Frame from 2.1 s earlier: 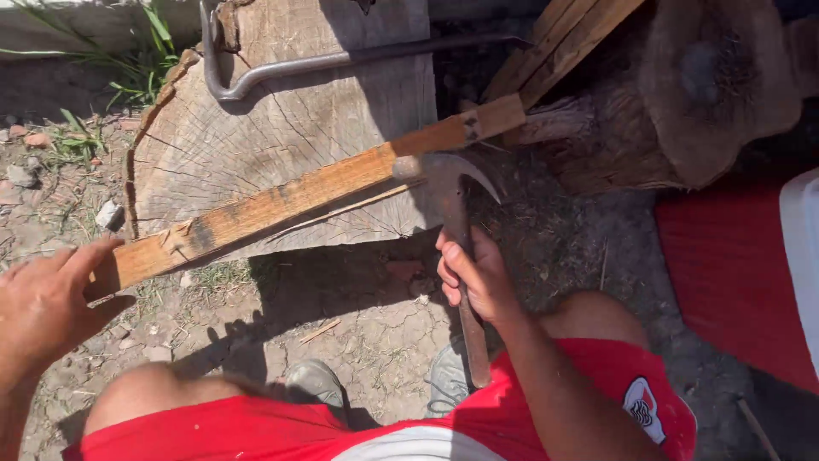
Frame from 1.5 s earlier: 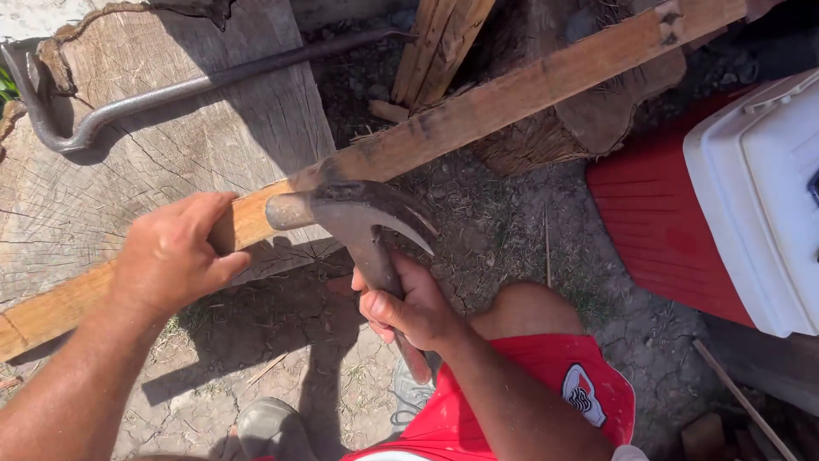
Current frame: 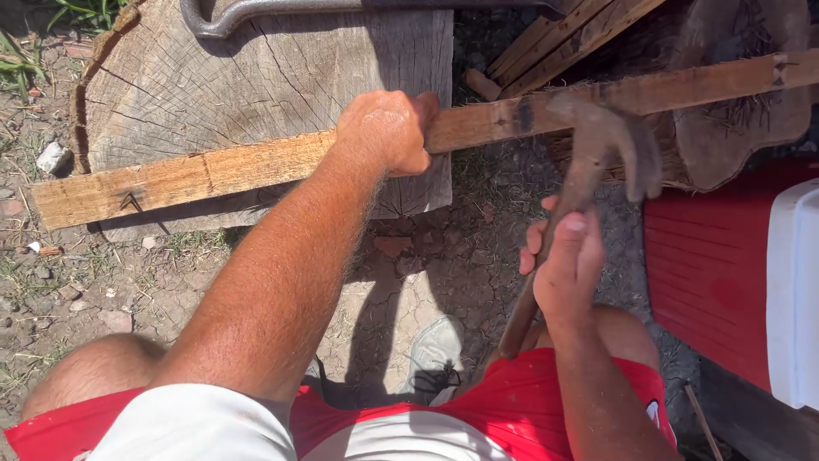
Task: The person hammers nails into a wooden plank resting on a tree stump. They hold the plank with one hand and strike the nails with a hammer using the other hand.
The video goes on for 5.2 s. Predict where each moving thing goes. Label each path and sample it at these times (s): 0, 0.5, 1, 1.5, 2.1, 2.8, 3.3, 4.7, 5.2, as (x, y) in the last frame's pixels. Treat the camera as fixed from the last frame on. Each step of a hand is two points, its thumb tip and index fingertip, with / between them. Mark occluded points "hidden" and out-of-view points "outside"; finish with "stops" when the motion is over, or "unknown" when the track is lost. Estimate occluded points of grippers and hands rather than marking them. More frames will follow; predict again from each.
long wooden plank with nails: (480, 124) (484, 131) (482, 131) (474, 123) (489, 122) (479, 105) outside (170, 80) (91, 143)
claw hammer: (572, 205) (608, 197) (671, 224) (552, 200) (628, 194) (709, 222) (780, 294) hidden (625, 204)
left hand: (411, 152)/(420, 117) (405, 155)/(419, 119) (411, 154)/(421, 118) (410, 152)/(423, 114) (411, 157)/(422, 116) (402, 143)/(388, 124) outside (345, 96)/(334, 112) (198, 86)/(206, 106)
right hand: (592, 222)/(557, 208) (609, 212)/(570, 199) (657, 234)/(612, 205) (574, 203)/(540, 200) (629, 212)/(586, 197) (736, 259)/(660, 218) outside/(806, 227) unknown

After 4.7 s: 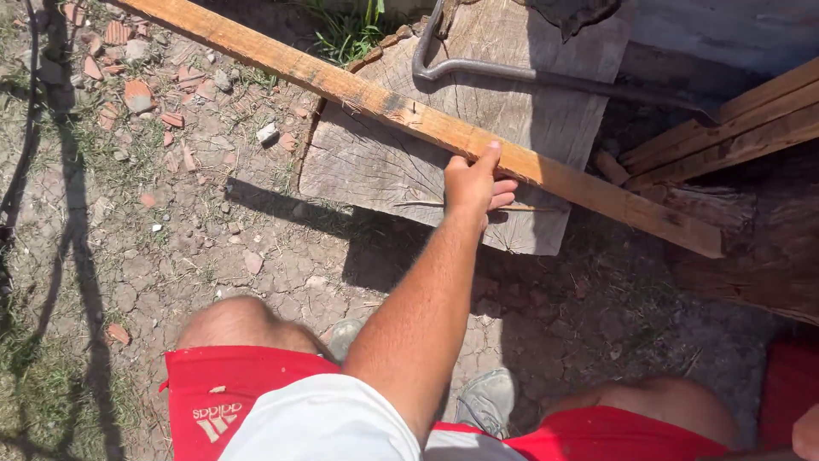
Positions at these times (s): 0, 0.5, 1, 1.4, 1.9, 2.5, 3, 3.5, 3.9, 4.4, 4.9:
long wooden plank with nails: (377, 102) (317, 129) (301, 142) (294, 145) (295, 142) (275, 169) (279, 175) (279, 174) (280, 176) (268, 184) (108, 311)
claw hammer: hidden (747, 322) (637, 252) (483, 146) (476, 140) (454, 162) (275, 161) (213, 148) (221, 138) (421, 259) (448, 267)
left hand: (498, 144)/(480, 155) (399, 110)/(396, 125) (379, 106)/(383, 122) (384, 119)/(385, 138) (311, 183)/(261, 103) (244, 205)/(230, 173) (254, 203)/(249, 179) (257, 205)/(250, 183) (255, 207)/(251, 186) (237, 212)/(236, 182) (86, 373)/(57, 359)

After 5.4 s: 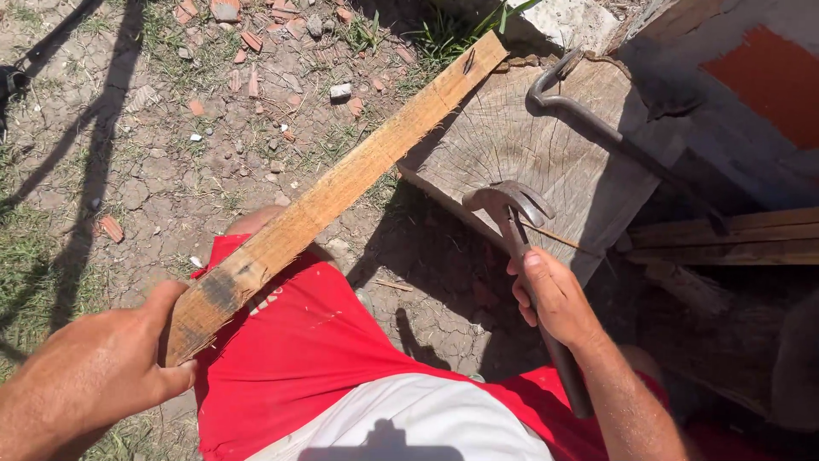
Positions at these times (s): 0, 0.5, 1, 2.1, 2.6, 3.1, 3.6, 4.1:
long wooden plank with nails: (228, 284) (234, 283) (234, 285) (245, 285) (248, 286) (244, 284) (246, 283) (216, 262)
claw hammer: (527, 262) (559, 106) (563, 62) (510, 97) (547, 91) (558, 66) (513, 129) (577, 184)
left hand: (196, 368)/(180, 305) (192, 371)/(178, 315) (188, 370)/(176, 322) (203, 366)/(178, 322) (202, 364)/(180, 323) (198, 363)/(175, 321) (199, 368)/(184, 323) (149, 342)/(173, 326)
right hand: (530, 256)/(512, 276) (548, 56)/(537, 97) outside/(541, 38) (501, 68)/(500, 100) (553, 69)/(539, 95) (576, 34)/(554, 62) (514, 107)/(511, 136) (588, 170)/(563, 186)

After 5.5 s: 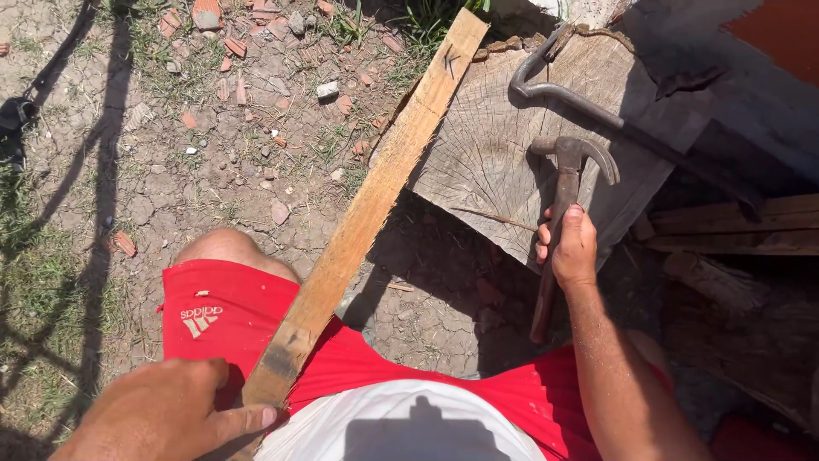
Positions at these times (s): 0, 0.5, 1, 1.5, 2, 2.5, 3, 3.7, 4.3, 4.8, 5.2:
long wooden plank with nails: (288, 348) (417, 121) (421, 101) (423, 98) (424, 104) (425, 104) (367, 224) (385, 213) (412, 112) (416, 105) (409, 103)
claw hammer: (562, 215) (562, 216) (509, 131) (481, 104) (504, 77) (505, 138) (502, 181) (497, 169) (463, 85) (461, 54) (451, 95)
left hand: (281, 418)/(216, 416) (419, 166)/(394, 134) (417, 151)/(388, 105) (414, 155)/(388, 105) (416, 144)/(389, 111) (419, 149)/(403, 123) (410, 155)/(376, 129) (425, 154)/(382, 115) (421, 149)/(386, 114) (417, 145)/(391, 120) (410, 151)/(393, 131)
right hand: (576, 206)/(548, 216) (576, 206)/(548, 216) (511, 112)/(500, 137) (483, 86)/(480, 112) (509, 51)/(505, 66) (511, 140)/(492, 147) (512, 174)/(490, 183) (505, 160)/(490, 175) (453, 54)/(456, 89) (448, 13)/(452, 50) (452, 72)/(445, 97)

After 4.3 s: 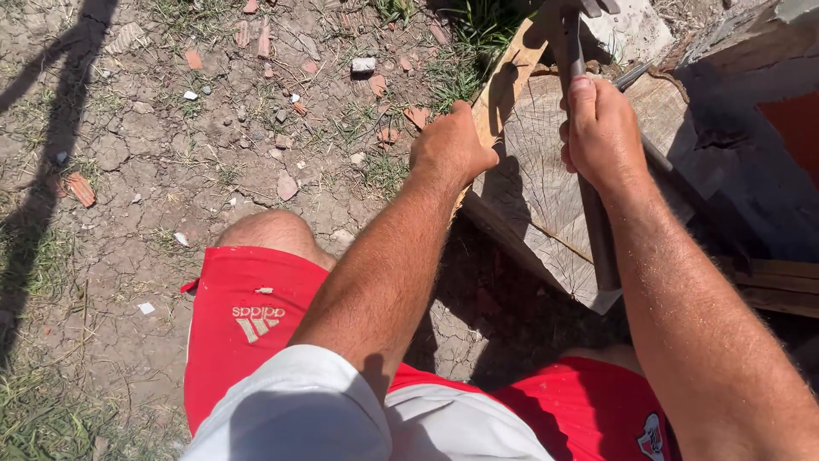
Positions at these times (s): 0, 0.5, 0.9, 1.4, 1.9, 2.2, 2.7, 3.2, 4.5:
claw hammer: (580, 109) (597, 78) (558, 114) (601, 101) (550, 132) (573, 108) (556, 154) (576, 115) (563, 117)
left hand: (492, 158)/(456, 112) (486, 152)/(458, 119) (482, 157)/(461, 132) (471, 151)/(461, 129) (482, 153)/(461, 132) (472, 144)/(461, 129) (484, 153)/(461, 131) (483, 153)/(461, 130) (508, 158)/(455, 121)
right hand: (581, 76)/(568, 110) (604, 35)/(584, 72) (571, 93)/(547, 115) (611, 100)/(586, 109) (552, 115)/(554, 130) (583, 110)/(567, 117) (570, 150)/(543, 160) (592, 117)/(555, 124) (559, 128)/(571, 115)

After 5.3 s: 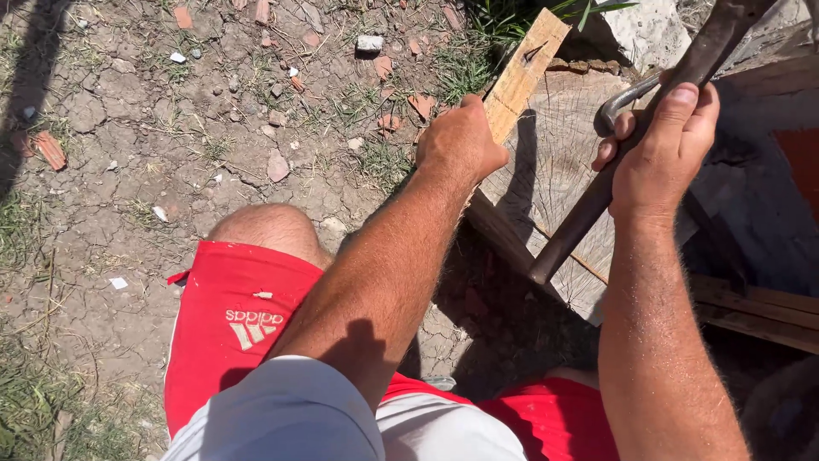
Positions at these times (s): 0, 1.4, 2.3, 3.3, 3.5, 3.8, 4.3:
long wooden plank with nails: (503, 108) (503, 109) (500, 104) (497, 106) (502, 106) (499, 104) (408, 234)
claw hammer: (659, 109) (613, 109) (659, 95) (589, 116) (582, 110) (614, 94) (610, 223)
right hand: (688, 88)/(669, 89) (616, 62)/(610, 91) (695, 73)/(667, 80) (602, 91)/(589, 108) (589, 100)/(570, 102) (634, 73)/(610, 74) (612, 205)/(591, 222)

